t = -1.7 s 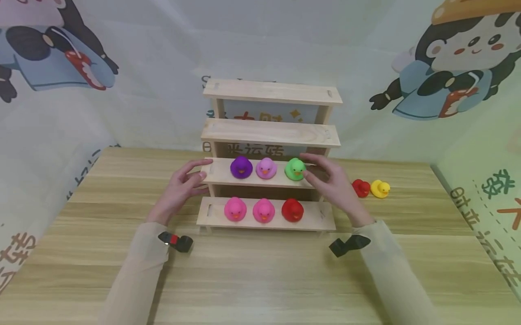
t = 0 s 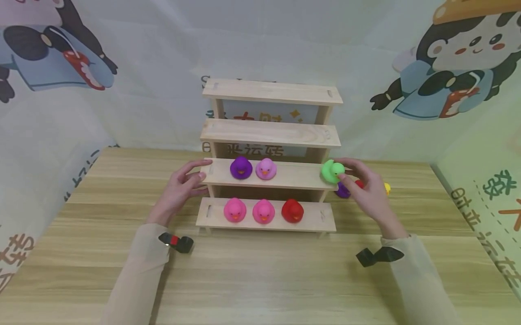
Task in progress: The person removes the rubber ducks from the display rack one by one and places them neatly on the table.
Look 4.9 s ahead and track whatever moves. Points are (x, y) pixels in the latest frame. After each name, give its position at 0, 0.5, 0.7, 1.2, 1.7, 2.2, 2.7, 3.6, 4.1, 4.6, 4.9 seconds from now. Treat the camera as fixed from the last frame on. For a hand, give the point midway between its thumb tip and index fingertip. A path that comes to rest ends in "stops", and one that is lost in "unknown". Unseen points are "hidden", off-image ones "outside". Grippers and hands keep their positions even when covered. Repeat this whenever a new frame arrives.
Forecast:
green rubber duck: (332, 172) (345, 176) (350, 178) (354, 185) (353, 195) (350, 202) (349, 206) stops
right hand: (325, 167) (337, 172) (342, 173) (346, 181) (345, 190) (342, 197) (340, 201) (341, 181) (330, 168) (314, 163) (302, 162)

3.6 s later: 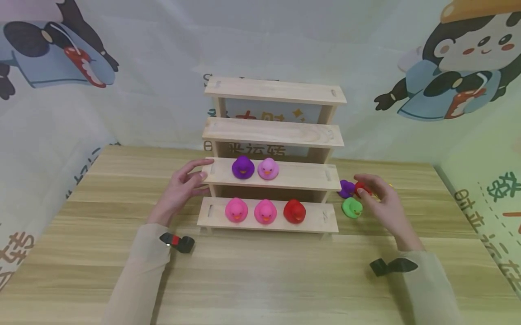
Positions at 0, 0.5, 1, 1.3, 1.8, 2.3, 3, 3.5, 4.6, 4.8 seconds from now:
lilac rubber duck: (268, 169) (268, 169) (268, 169) (268, 169) (268, 169) (267, 169) (269, 171) (283, 173) (318, 174) (328, 174)
right hand: (343, 182) (333, 168) (316, 163) (304, 162) (279, 161) (258, 165) (261, 166) (275, 167) (308, 167) (318, 167)

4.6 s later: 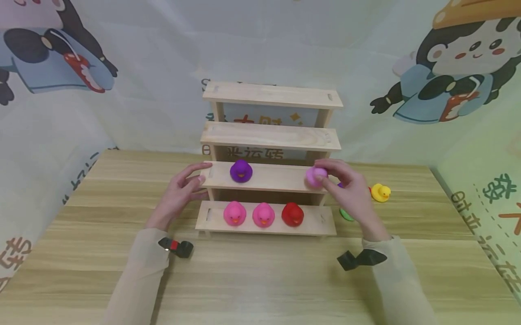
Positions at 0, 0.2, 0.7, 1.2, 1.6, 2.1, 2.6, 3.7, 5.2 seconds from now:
lilac rubber duck: (316, 177) (326, 176) (345, 179) (363, 185) (372, 195) (373, 204) (370, 210) stops
right hand: (305, 170) (315, 170) (333, 173) (349, 180) (358, 189) (359, 198) (357, 204) (358, 199) (308, 169)

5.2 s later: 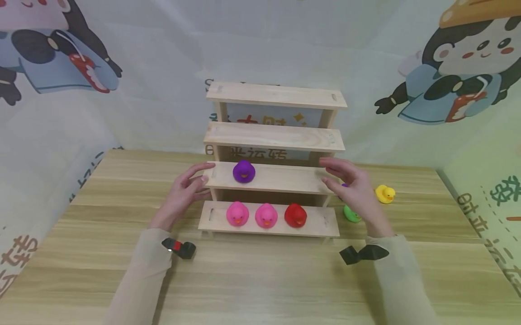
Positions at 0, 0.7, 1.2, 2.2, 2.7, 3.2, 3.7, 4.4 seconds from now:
purple rubber duck: (244, 172) (244, 172) (244, 172) (243, 174) (252, 175) (264, 173) (286, 178) (320, 183)
right hand: (311, 170) (283, 172) (264, 172) (239, 170) (247, 171) (259, 171) (281, 175) (313, 180)

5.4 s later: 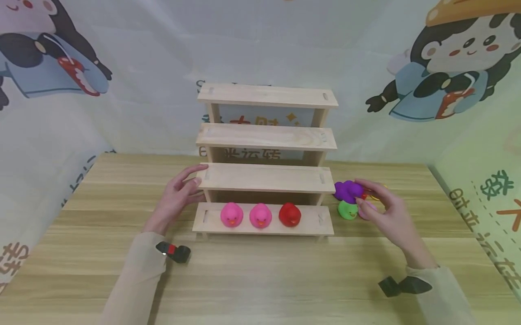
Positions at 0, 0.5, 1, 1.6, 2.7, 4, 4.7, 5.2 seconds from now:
purple rubber duck: (353, 191) (356, 200) (356, 210) (354, 226) (355, 232) stops
left hand: (203, 171) (203, 171) (203, 171) (203, 171) (189, 174) (199, 208) (206, 211) (206, 211)
right hand: (343, 189) (349, 197) (349, 208) (348, 224) (344, 218) (292, 209) (284, 209) (285, 211)

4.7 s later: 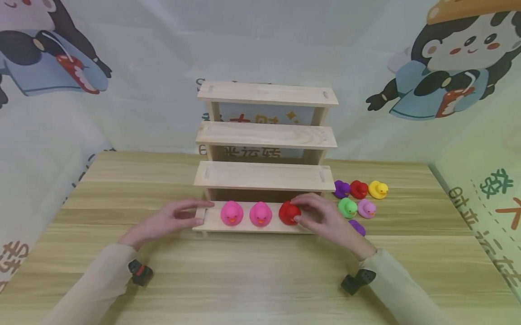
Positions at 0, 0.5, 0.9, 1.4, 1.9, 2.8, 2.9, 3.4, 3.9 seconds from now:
red rubber duck: (289, 213) (289, 213) (294, 213) (303, 212) (310, 212) (331, 210) (333, 209) (345, 208) (357, 208)
right hand: (284, 208) (285, 209) (289, 210) (298, 208) (306, 208) (326, 207) (328, 206) (338, 206) (349, 205)

